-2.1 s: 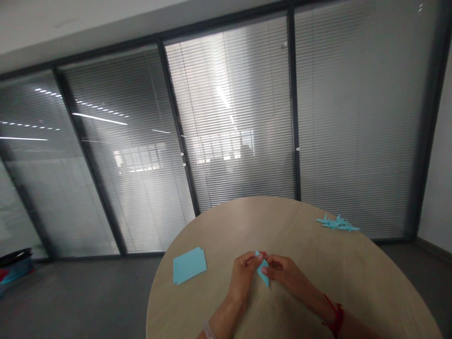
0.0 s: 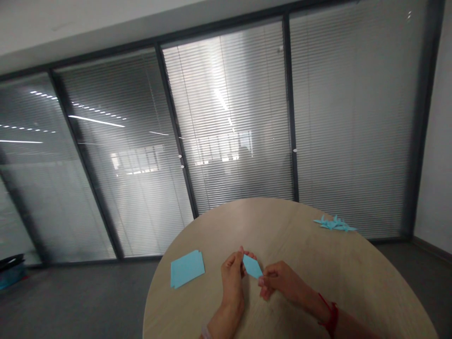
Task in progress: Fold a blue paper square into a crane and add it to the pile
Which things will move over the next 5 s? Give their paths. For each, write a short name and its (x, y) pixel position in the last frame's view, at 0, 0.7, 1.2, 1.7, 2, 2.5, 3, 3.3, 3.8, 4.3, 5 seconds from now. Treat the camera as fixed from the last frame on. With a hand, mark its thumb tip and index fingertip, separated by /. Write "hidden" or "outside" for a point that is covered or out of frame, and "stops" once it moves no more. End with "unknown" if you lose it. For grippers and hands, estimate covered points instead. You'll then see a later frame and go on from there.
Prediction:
partly folded blue origami paper: (252, 266) (253, 257) (256, 255) (260, 257) (266, 261) (270, 275) (260, 260) (259, 257) (259, 258) (255, 257) (262, 264)
left hand: (244, 249)/(251, 257) (243, 246)/(247, 258) (242, 245)/(248, 248) (253, 251)/(255, 250) (266, 262)/(265, 266) (274, 274)/(270, 276) (262, 258)/(263, 263) (265, 263)/(264, 266) (267, 264)/(266, 261) (265, 263)/(264, 260) (268, 264)/(270, 268)
right hand: (258, 282)/(262, 291) (264, 259)/(266, 271) (267, 255)/(269, 268) (271, 252)/(275, 266) (273, 249)/(277, 260) (268, 255)/(269, 264) (266, 261)/(268, 261) (266, 262)/(268, 261) (267, 260)/(264, 253) (265, 261)/(260, 262) (268, 258)/(267, 262)

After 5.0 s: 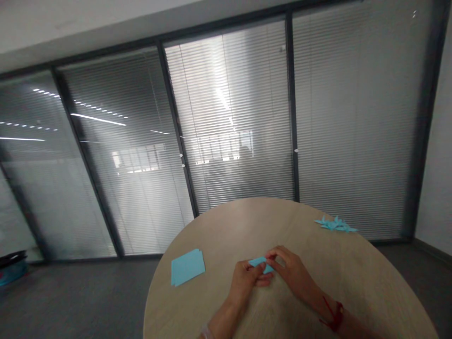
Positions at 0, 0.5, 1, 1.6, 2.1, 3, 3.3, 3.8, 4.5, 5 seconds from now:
left hand: (268, 263)/(270, 267) (266, 260)/(271, 269) (266, 260)/(271, 268) (264, 258)/(270, 266) stops

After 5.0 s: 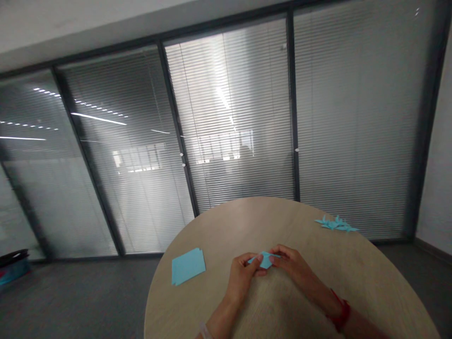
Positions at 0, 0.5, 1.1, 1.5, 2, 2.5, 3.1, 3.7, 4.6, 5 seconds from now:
right hand: (269, 258)/(269, 258) (270, 255)/(268, 257) (269, 257)/(269, 260) (270, 257)/(270, 262) (272, 253)/(273, 261) (269, 259)/(271, 262) (272, 253)/(270, 253) (263, 271)/(261, 269) (264, 270)/(263, 269) (265, 263)/(267, 267)

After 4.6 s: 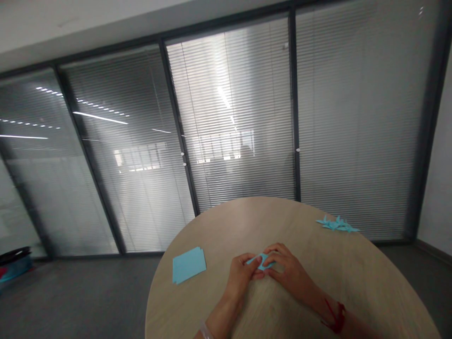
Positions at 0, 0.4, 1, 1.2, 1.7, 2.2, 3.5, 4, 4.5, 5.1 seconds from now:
right hand: (264, 269)/(264, 269) (266, 262)/(267, 267) (270, 260)/(272, 265) (269, 262)/(273, 266) (269, 262)/(276, 257) (269, 259)/(272, 248) (269, 259)/(271, 262) (272, 262)/(276, 263) (267, 262)/(269, 263) (268, 261)/(271, 264)

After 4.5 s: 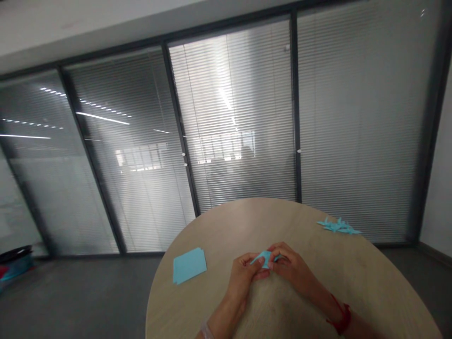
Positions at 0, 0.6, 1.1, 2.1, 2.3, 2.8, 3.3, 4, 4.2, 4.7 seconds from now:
left hand: (265, 257)/(267, 259) (268, 261)/(269, 260) (269, 261)/(268, 260) (268, 262)/(263, 255) (264, 260)/(260, 252) (260, 255)/(252, 241) (260, 258)/(266, 258) (262, 261)/(263, 257) (264, 267)/(263, 254) (266, 267)/(263, 255)
right hand: (269, 263)/(270, 265) (270, 263)/(273, 265) (269, 262)/(276, 259) (271, 263)/(272, 245) (272, 261)/(271, 242) (274, 257)/(272, 249) (272, 259)/(265, 260) (267, 269)/(263, 271) (267, 266)/(265, 270) (269, 264)/(271, 266)

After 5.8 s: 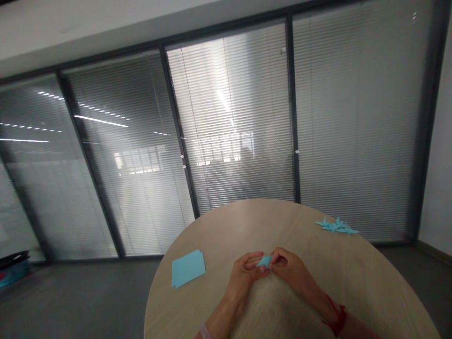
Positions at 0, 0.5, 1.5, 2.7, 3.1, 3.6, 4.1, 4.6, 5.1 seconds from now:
left hand: (268, 267)/(264, 255) (269, 268)/(263, 254) (266, 269)/(258, 257) (264, 265)/(251, 241) (267, 269)/(262, 255) (267, 267)/(268, 273) (268, 266)/(271, 272) (262, 260)/(267, 262) (263, 261)/(267, 261)
right hand: (272, 266)/(274, 267) (269, 266)/(271, 253) (269, 271)/(271, 260) (270, 263)/(274, 251) (266, 266)/(268, 253) (266, 263)/(262, 265) (268, 264)/(264, 268) (272, 265)/(260, 263) (269, 262)/(262, 250)

